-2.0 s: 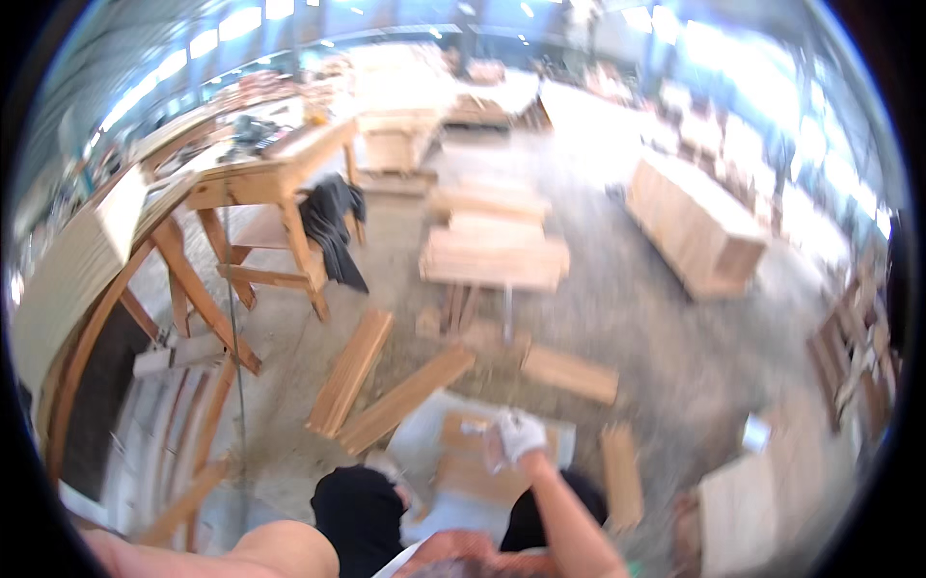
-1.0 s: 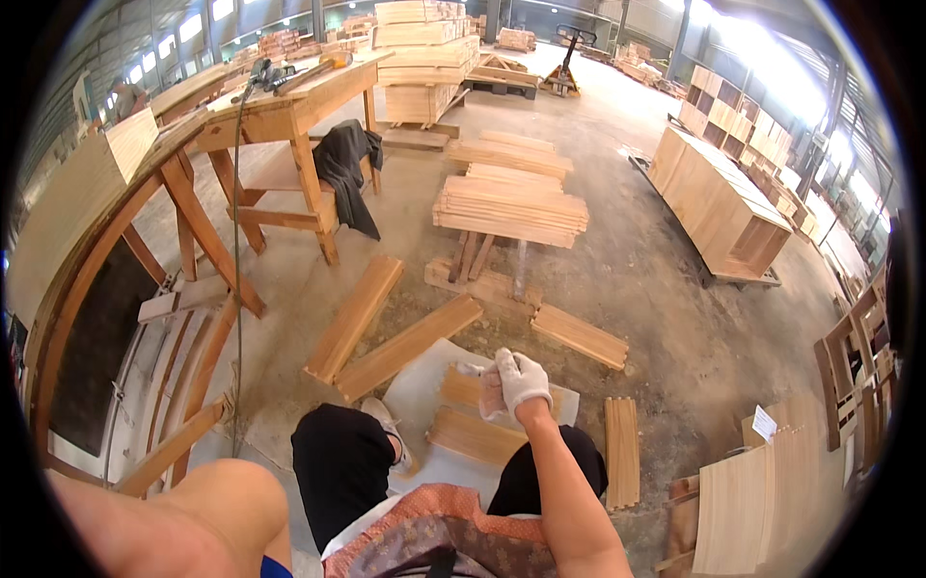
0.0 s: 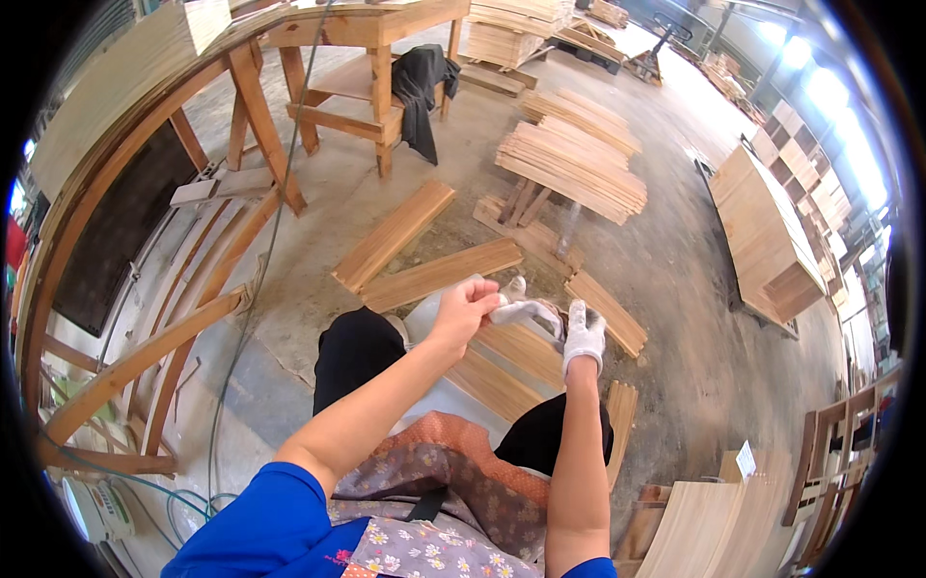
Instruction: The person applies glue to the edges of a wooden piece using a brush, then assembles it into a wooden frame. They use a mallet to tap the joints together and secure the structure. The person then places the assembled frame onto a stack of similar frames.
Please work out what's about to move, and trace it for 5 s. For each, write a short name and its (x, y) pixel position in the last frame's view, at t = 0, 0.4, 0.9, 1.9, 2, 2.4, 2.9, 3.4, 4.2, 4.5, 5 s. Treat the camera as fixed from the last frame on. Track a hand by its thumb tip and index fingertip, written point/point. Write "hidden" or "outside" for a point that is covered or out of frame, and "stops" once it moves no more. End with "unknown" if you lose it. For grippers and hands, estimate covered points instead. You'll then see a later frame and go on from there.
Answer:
long wooden board with notched ends: (441, 275) (441, 275) (441, 275) (441, 275) (441, 275) (441, 275) (441, 275) (441, 275) (455, 277) (465, 288) (527, 252)
long wooden board with notched ends: (394, 234) (394, 234) (394, 234) (394, 234) (394, 234) (394, 234) (394, 234) (394, 234) (394, 234) (402, 231) (434, 154)
left hand: (500, 299)/(500, 292) (517, 326)/(520, 297) (514, 314)/(515, 319) (519, 280)/(534, 291) (530, 290)/(534, 303) (525, 293)/(528, 301) (477, 242)/(451, 211) (411, 323)/(397, 281) (406, 284)/(380, 249) (374, 292)/(348, 259) (380, 234)/(410, 238)
right hand: (577, 300)/(567, 310) (525, 311)/(521, 316) (522, 313)/(522, 321) (501, 342)/(500, 346) (503, 343)/(503, 348) (488, 355)/(489, 358) (535, 303)/(527, 304) (500, 295)/(500, 300) (460, 287)/(458, 295) (482, 297)/(474, 308) (547, 261)/(546, 265)

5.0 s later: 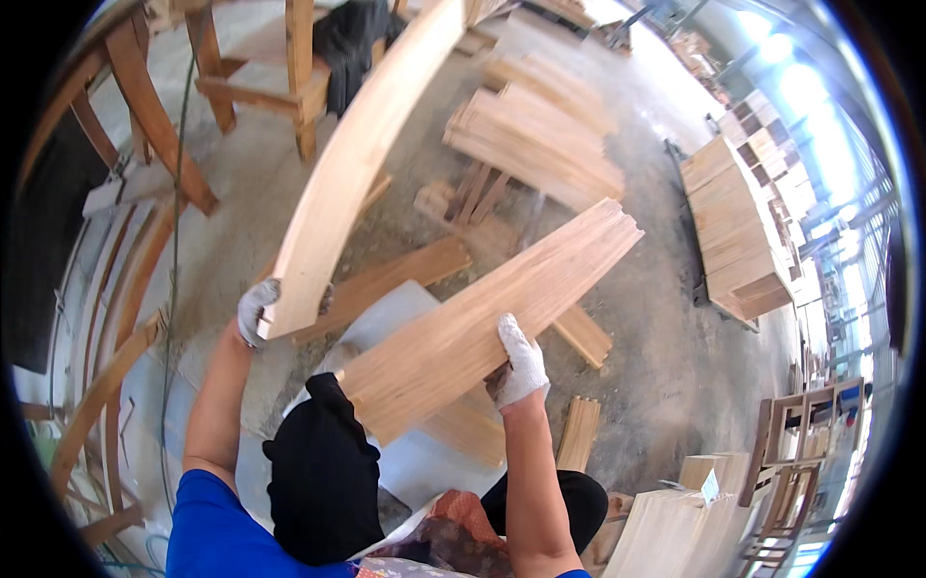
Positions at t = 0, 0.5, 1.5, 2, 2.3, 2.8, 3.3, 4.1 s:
long wooden board with notched ends: (485, 325) (650, 527) (580, 574) (625, 574) (636, 572) outside (636, 576) (636, 574)
long wooden board with notched ends: (359, 152) (754, 397) (666, 525) (662, 519) (654, 525) (647, 539) (647, 534) (653, 531)
left hand: (277, 286)/(323, 274) (623, 525)/(658, 402) (655, 544)/(642, 539) (669, 532)/(656, 528) (679, 527)/(669, 523) stops
right hand: (507, 319)/(502, 313) (732, 467)/(720, 443) (661, 550)/(644, 533) outside/(628, 559) (530, 559)/(518, 555) (537, 543)/(532, 542) (534, 553)/(529, 550) (523, 570)/(522, 567)

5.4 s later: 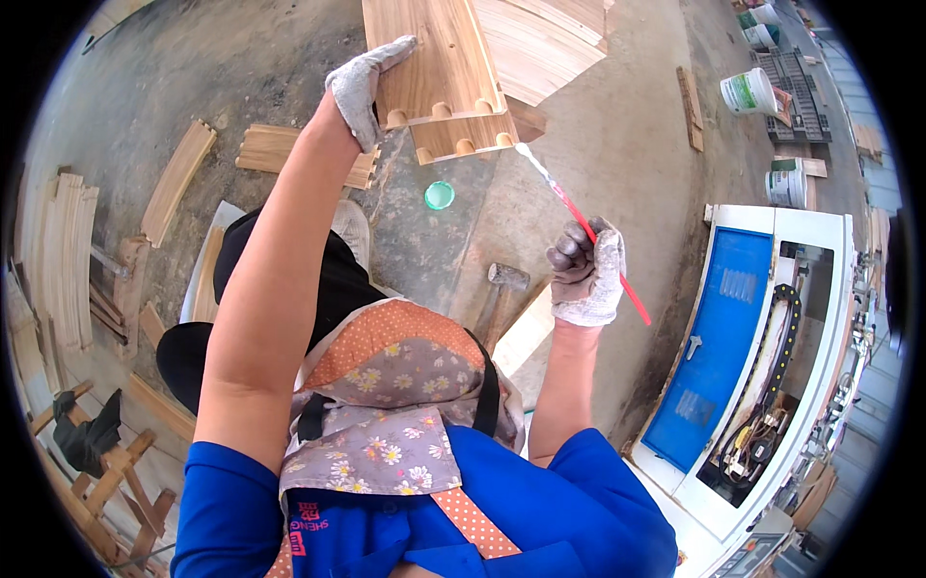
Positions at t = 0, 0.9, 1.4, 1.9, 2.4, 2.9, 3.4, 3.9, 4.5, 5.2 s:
red-handled glue brush: (582, 227) (560, 249) (550, 246) (535, 258) (508, 256) (489, 262) (491, 264) (490, 272) (585, 239) (531, 138)
right hand: (611, 236)/(593, 224) (552, 236)/(556, 222) (561, 235)/(563, 222) (544, 254)/(547, 238) (517, 248)/(517, 235) (499, 254)/(505, 240) (492, 265)/(498, 247) (484, 269)/(492, 252) (576, 230)/(585, 199) (518, 120)/(525, 109)

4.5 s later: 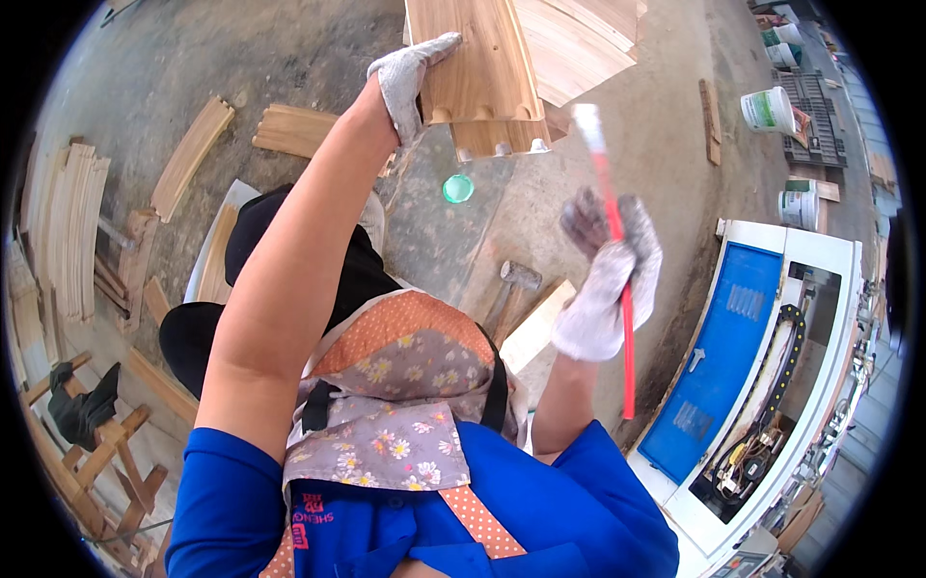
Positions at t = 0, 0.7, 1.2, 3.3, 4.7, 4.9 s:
long wooden board with notched ends: (479, 58) (474, 64) (474, 77) (487, 96) (494, 86) (494, 87)
red-handled glue brush: (616, 246) (576, 142) (645, 250) (496, 210) (587, 248) (584, 254)
left hand: (456, 40)/(454, 54) (448, 24)/(458, 34) (451, 36)/(456, 45) (451, 33)/(455, 39) (465, 37)/(469, 42) (469, 37)/(472, 42)
right hand: (604, 235)/(614, 205) (550, 120)/(558, 110) (660, 276)/(652, 222) (481, 197)/(477, 197) (604, 266)/(595, 245) (585, 263)/(584, 243)

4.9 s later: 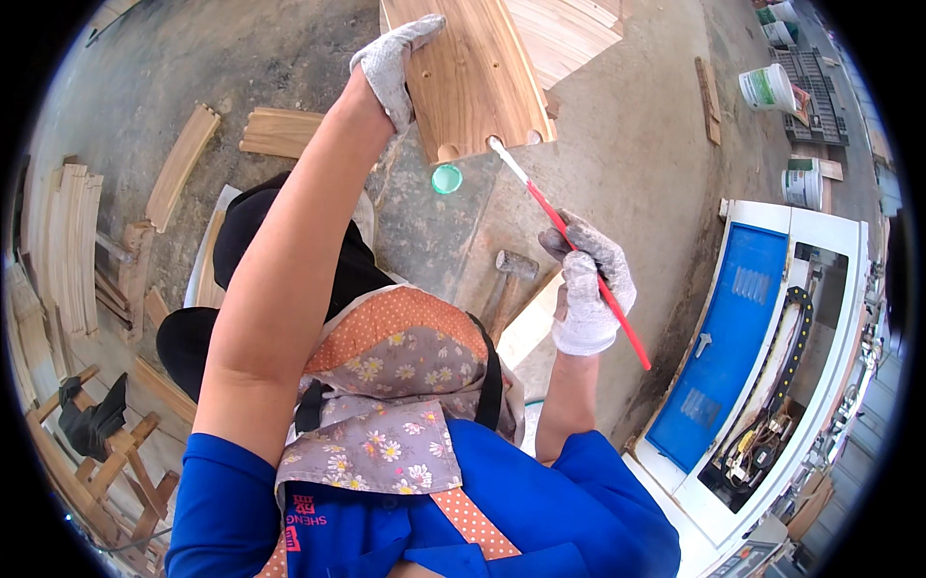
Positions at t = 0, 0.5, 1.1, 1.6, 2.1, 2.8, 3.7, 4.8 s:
long wooden board with notched ends: hidden hidden hidden hidden hidden hidden (526, 101) (412, 175)
long wooden board with notched ends: (470, 75) (468, 74) (472, 75) (470, 76) (470, 74) (466, 70) (527, 83) (369, 85)
red-handled glue brush: (572, 246) (547, 274) (579, 276) (509, 287) (517, 286) (577, 266) (605, 96) (551, 186)
left hand: (438, 25)/(444, 30) (434, 27)/(440, 33) (440, 24)/(446, 31) (440, 27)/(445, 36) (444, 27)/(446, 36) (455, 29)/(450, 39) (435, 89)/(464, 40) (333, 14)/(340, 10)
right hand: (573, 256)/(572, 234) (527, 270)/(530, 247) (571, 287)/(573, 261) (491, 286)/(488, 261) (502, 279)/(502, 249) (598, 277)/(591, 245) (588, 107)/(585, 76) (577, 168)/(540, 169)

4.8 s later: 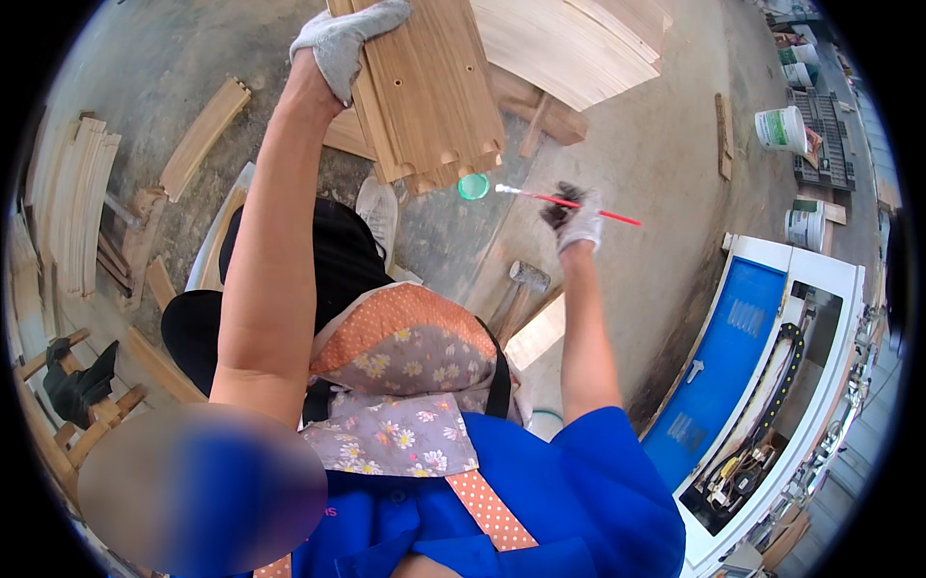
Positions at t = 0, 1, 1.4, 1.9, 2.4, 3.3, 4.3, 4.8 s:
long wooden board with notched ends: (451, 176) (491, 201) (497, 196) (521, 188) stops
long wooden board with notched ends: (422, 84) (486, 108) (490, 102) (508, 98) stops
red-handled glue brush: (569, 204) (517, 213) (527, 235) (591, 276) (597, 278) (586, 304) (548, 316) (591, 319)
left hand: (401, 8)/(403, 5) (474, 47)/(478, 46) (471, 41)/(478, 43) (492, 45)/(485, 42) (497, 44)/(487, 41) stops
right hand: (596, 189)/(560, 186) (504, 198)/(497, 198) (533, 225)/(520, 216) (622, 292)/(605, 286) (627, 306)/(614, 287) (586, 318)/(589, 300) (541, 333)/(551, 316) (605, 340)/(607, 318)

